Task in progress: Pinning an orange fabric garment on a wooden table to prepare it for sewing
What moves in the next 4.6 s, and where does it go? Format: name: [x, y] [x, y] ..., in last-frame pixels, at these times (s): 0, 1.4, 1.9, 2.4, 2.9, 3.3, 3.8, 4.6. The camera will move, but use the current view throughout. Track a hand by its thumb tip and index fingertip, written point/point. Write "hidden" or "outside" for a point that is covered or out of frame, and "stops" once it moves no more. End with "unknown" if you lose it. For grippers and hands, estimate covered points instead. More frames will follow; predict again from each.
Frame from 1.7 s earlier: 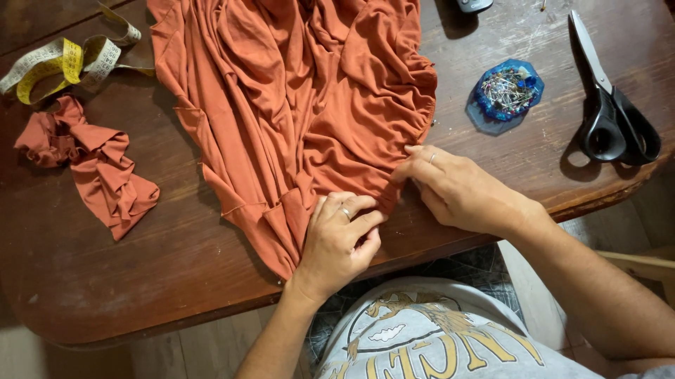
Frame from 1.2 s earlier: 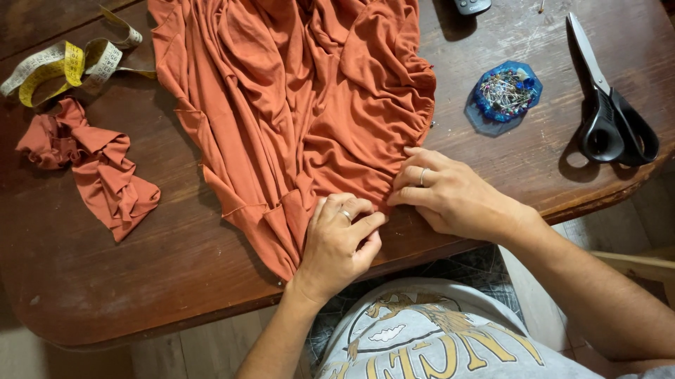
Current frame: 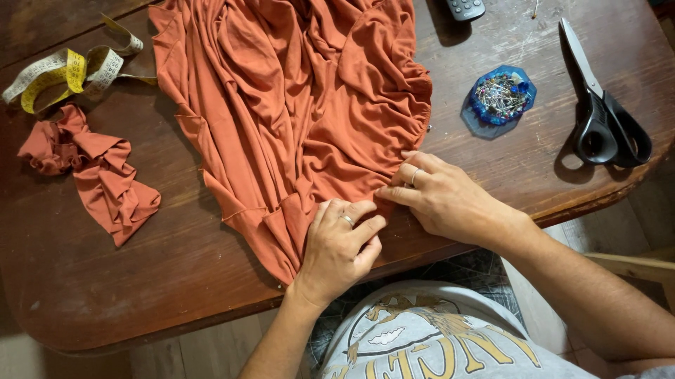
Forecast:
orange fabric garment: [298, 116] [297, 103] [291, 103] [288, 106] [286, 107] [286, 108] [286, 108] [287, 115]
sewing pin: hidden hidden hidden hidden hidden [527, 87] [529, 89] [420, 211]
right hand: [405, 192]/[382, 191] [411, 201]/[391, 206] [502, 111]/[486, 101] [502, 92]/[498, 79] [516, 85]/[511, 80] [538, 80]/[532, 83] [537, 93]/[523, 77] [436, 212]/[422, 202]

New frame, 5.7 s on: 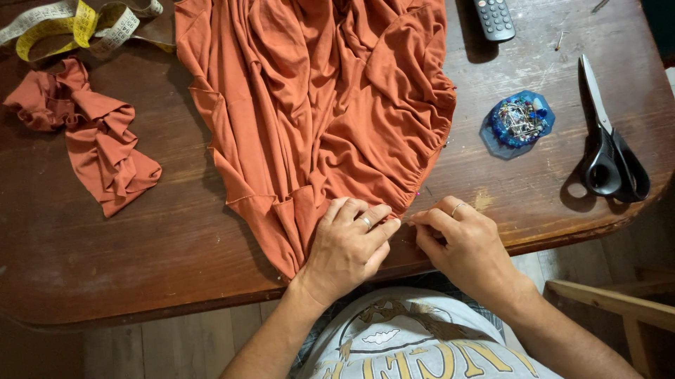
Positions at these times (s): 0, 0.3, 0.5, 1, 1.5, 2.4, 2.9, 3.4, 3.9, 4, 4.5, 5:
left hand: [389, 232]/[396, 227] [389, 232]/[397, 227] [389, 232]/[397, 227] [387, 237]/[400, 224] stops
right hand: [417, 224]/[417, 223] [416, 223]/[418, 224] [416, 224]/[419, 225] [414, 227]/[412, 228] [411, 226]/[409, 222] [408, 225]/[407, 223] [405, 220]/[401, 218] [404, 220]/[398, 214] [406, 219]/[402, 217] [406, 218]/[402, 216] [401, 214]/[400, 213] [410, 219]/[412, 215]

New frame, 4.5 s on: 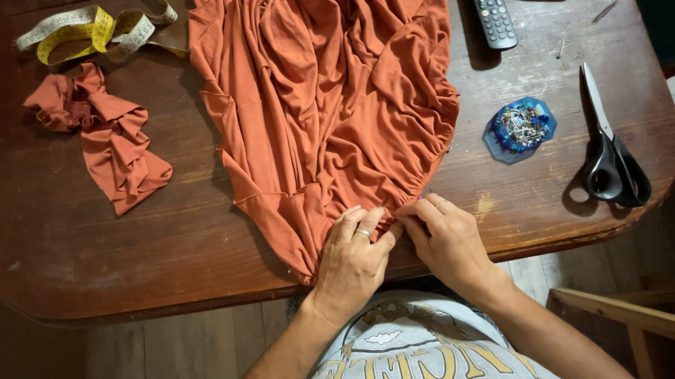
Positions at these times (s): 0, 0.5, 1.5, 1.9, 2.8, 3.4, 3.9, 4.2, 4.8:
orange fabric garment: [324, 113] [324, 112] [316, 110] [313, 113] [317, 110] [319, 105] [325, 104] [328, 103] [339, 102]
sewing pin: [401, 220] [402, 219] [353, 244] stops
left hand: [385, 242]/[396, 227] [386, 240]/[401, 223] [339, 269]/[357, 251] [372, 172]/[378, 164] [314, 99]/[306, 90] [333, 129]/[323, 121] [333, 120]/[329, 114] [316, 119]/[323, 106] [411, 189]/[404, 184]
right hand: [404, 215]/[403, 214] [413, 220]/[415, 216] [460, 175]/[461, 167] [443, 122]/[443, 108] [453, 108]/[464, 94] [427, 166]/[414, 167] [422, 166]/[421, 163] [433, 162]/[431, 159] [431, 168]/[436, 165]

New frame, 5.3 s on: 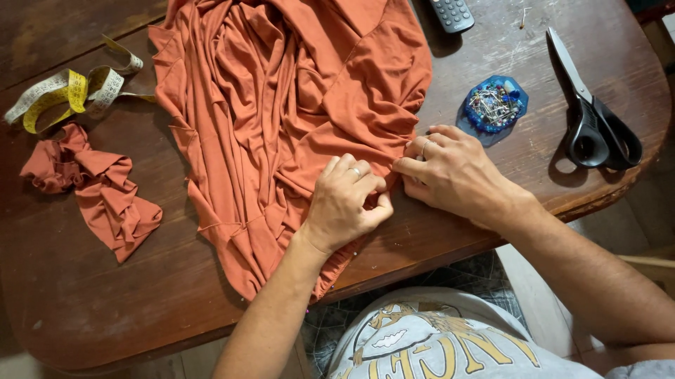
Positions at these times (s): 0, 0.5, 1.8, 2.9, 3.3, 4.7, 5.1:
left hand: [385, 194]/[381, 190] [388, 195]/[386, 195] [380, 200]/[388, 194] [378, 204]/[373, 200] [383, 208]/[376, 202] [385, 207]/[381, 206] [377, 202]/[374, 200]
right hand: [402, 173]/[408, 170] [411, 174]/[407, 169] [401, 185]/[407, 175] [398, 185]/[408, 175] [398, 184]/[409, 174] [392, 188]/[402, 171] [394, 189]/[403, 172]

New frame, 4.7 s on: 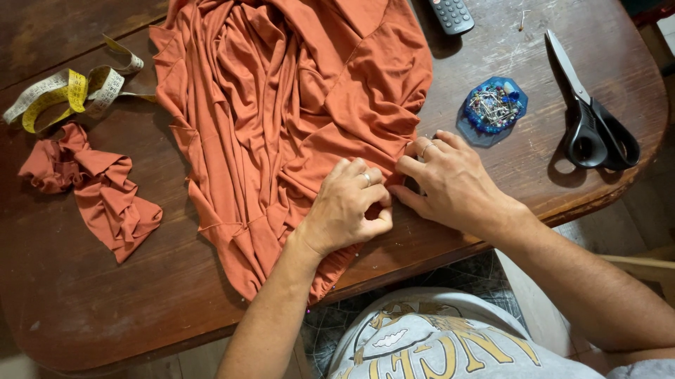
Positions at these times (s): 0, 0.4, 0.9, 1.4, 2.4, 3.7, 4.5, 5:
left hand: [386, 207]/[382, 206] [378, 202]/[375, 200] [386, 208]/[384, 205] [388, 208]/[388, 197] [397, 206]/[396, 198] [387, 210]/[398, 193] [379, 219]/[395, 197] [378, 216]/[395, 197]
right hand: [393, 188]/[403, 171] [395, 189]/[403, 173] [395, 188]/[403, 172] [395, 189]/[405, 171] [405, 179]/[410, 170] [494, 115]/[490, 107] [497, 102]/[503, 96] [503, 98]/[506, 98]

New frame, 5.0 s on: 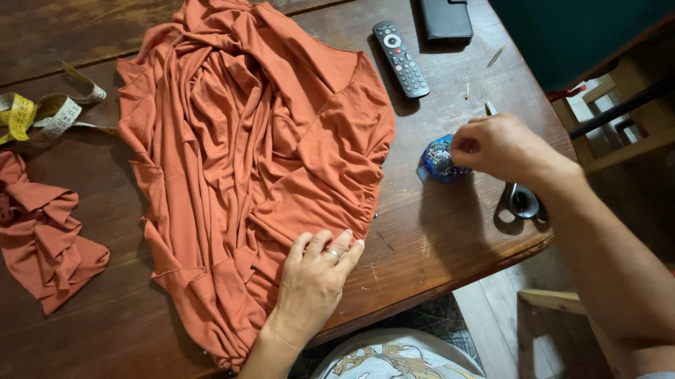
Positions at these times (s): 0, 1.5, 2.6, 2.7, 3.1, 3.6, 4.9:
sewing pin: [454, 151] [372, 243] [364, 240] stops
right hand: [452, 155]/[455, 155] [383, 240]/[375, 237] [377, 244]/[372, 242] [377, 245]/[372, 243] [375, 247]/[370, 245] [374, 244]/[369, 240] [370, 242]/[366, 242]

